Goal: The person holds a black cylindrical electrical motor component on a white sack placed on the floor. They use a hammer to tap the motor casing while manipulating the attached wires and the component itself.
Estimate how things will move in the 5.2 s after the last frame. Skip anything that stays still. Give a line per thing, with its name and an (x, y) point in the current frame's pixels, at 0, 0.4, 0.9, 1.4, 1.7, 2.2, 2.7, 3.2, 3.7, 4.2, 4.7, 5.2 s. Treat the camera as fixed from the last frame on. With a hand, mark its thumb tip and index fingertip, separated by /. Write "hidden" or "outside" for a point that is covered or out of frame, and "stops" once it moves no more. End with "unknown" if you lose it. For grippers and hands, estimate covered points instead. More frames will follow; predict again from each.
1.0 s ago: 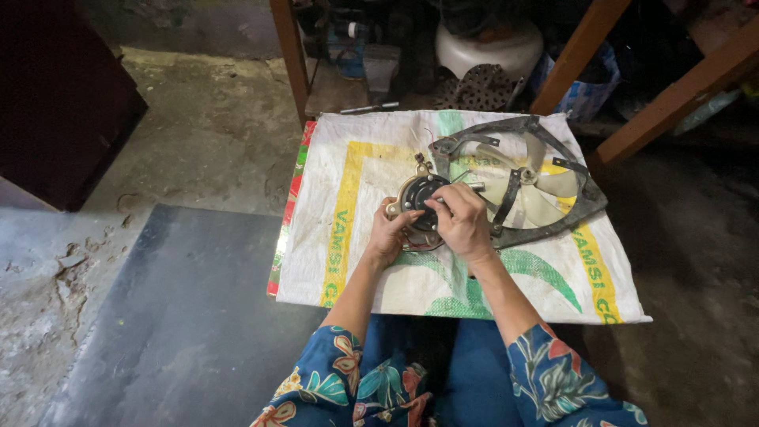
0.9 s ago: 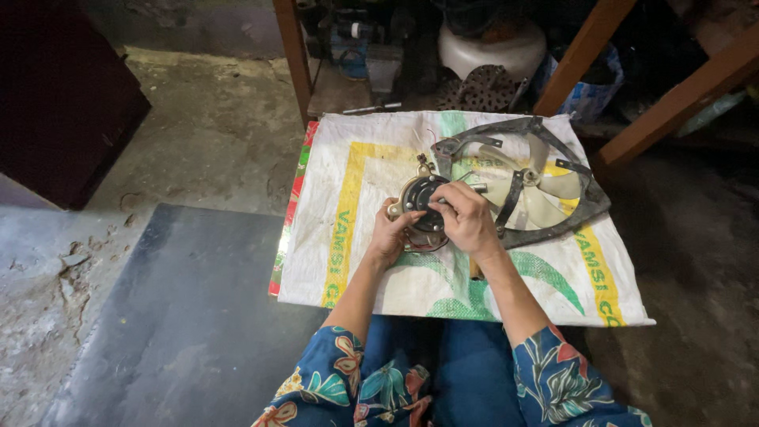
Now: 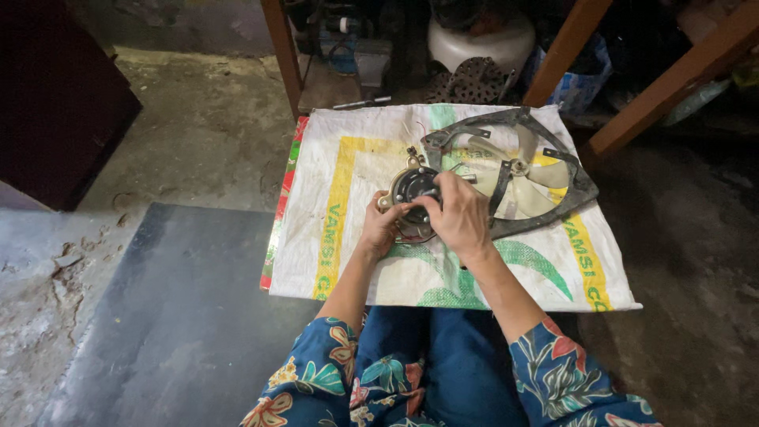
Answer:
black cylindrical motor with wires: (415, 197) (415, 198) (416, 198) (417, 197) (417, 198) (417, 196) (405, 183) (422, 188) (407, 186) (411, 188) (417, 190) (419, 189)
left hand: (407, 206)/(396, 195) (407, 205)/(396, 196) (406, 205)/(397, 195) (405, 204)/(399, 194) (406, 205)/(405, 197) (403, 207)/(398, 194) (410, 201)/(384, 168) (415, 217)/(423, 163) (407, 216)/(394, 162) (393, 205)/(402, 160) (427, 195)/(407, 161) (420, 159)/(407, 158)
right hand: (418, 196)/(439, 186) (419, 189)/(435, 192) (420, 192)/(436, 194) (429, 192)/(420, 183) (423, 194)/(426, 189) (475, 201)/(477, 202) stops

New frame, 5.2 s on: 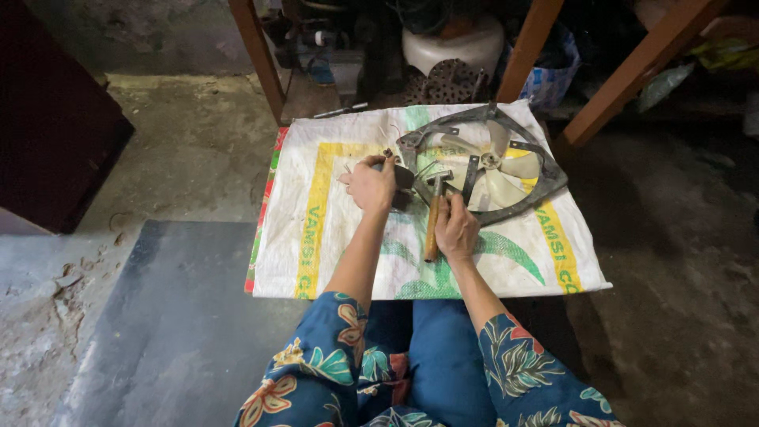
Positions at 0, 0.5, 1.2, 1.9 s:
left hand: (391, 159)/(380, 158) (399, 171)/(340, 189) (400, 181)/(347, 173) (399, 211)/(374, 178)

